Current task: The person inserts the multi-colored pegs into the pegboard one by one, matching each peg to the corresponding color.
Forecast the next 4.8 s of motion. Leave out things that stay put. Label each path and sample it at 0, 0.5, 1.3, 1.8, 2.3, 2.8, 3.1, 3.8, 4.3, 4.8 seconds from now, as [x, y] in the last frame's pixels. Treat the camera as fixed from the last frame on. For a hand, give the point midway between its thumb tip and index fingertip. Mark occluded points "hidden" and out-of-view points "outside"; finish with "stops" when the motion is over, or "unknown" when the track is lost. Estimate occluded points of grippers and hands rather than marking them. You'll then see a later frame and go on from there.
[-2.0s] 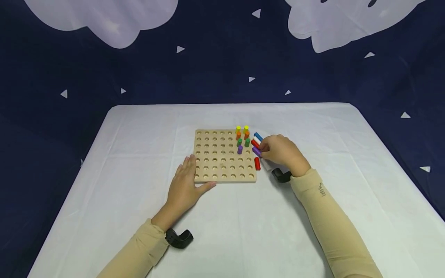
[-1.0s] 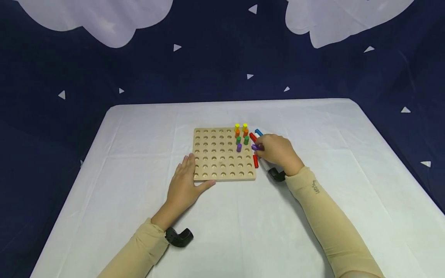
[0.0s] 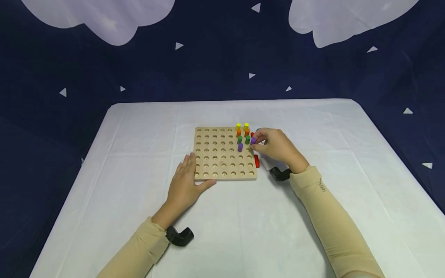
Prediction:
blue peg: [260, 133] [260, 133] [260, 133] [260, 133] [268, 134] [268, 133] [268, 132] [264, 132] [255, 138] [245, 148]
right hand: [253, 146] [250, 149] [271, 130] [266, 133] [271, 135] [268, 135] [269, 135] [263, 136] [253, 143] [245, 153]

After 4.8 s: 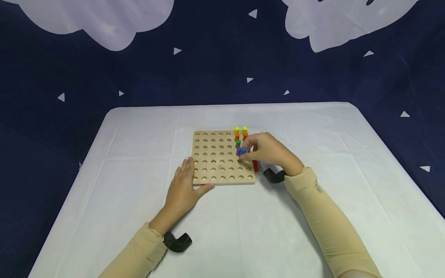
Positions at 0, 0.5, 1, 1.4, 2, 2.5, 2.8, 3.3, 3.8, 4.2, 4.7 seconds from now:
blue peg: [270, 154] [270, 154] [270, 154] [270, 154] [270, 154] [269, 152] [269, 151] [265, 149] [259, 149] [253, 153] [250, 156]
right hand: [243, 156] [240, 161] [240, 162] [239, 163] [266, 145] [270, 155] [270, 156] [266, 153] [259, 153] [253, 158] [250, 161]

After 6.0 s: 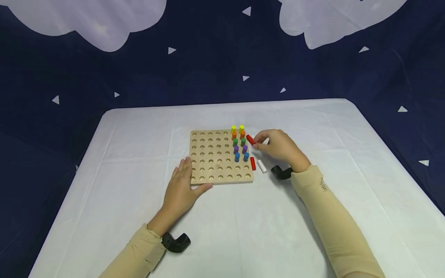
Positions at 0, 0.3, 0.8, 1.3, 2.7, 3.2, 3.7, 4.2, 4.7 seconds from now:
red peg: [251, 140] [250, 137] [249, 136] [254, 145] [241, 163] [239, 164] stops
right hand: [255, 145] [250, 142] [250, 139] [254, 149] [241, 168] [239, 170] [245, 160] [254, 163] [255, 162]

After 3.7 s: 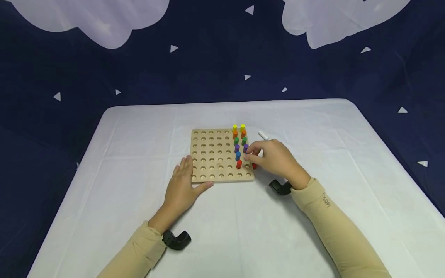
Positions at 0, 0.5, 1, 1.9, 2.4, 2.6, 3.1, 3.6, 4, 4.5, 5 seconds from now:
red peg: [254, 166] [253, 161] [255, 157] [253, 158] [249, 160] [250, 161] [249, 163] stops
white peg: hidden hidden hidden hidden hidden hidden hidden hidden [273, 156] [271, 154] [260, 157]
right hand: [246, 159] [255, 163] [256, 161] [253, 163] [249, 165] [249, 166] [250, 168] [266, 154] [275, 158] [273, 159] [258, 162]

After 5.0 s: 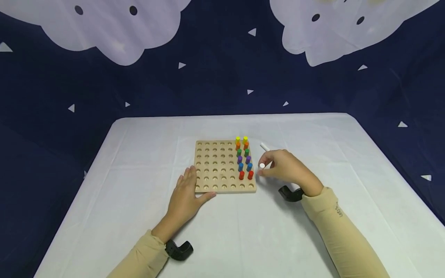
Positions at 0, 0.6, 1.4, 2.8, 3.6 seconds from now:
white peg: [262, 167] [245, 180] [243, 183] stops
white peg: [265, 147] [265, 147] [265, 147] [262, 169] [253, 181]
right hand: [260, 172] [244, 187] [246, 188] [264, 174] [254, 185]

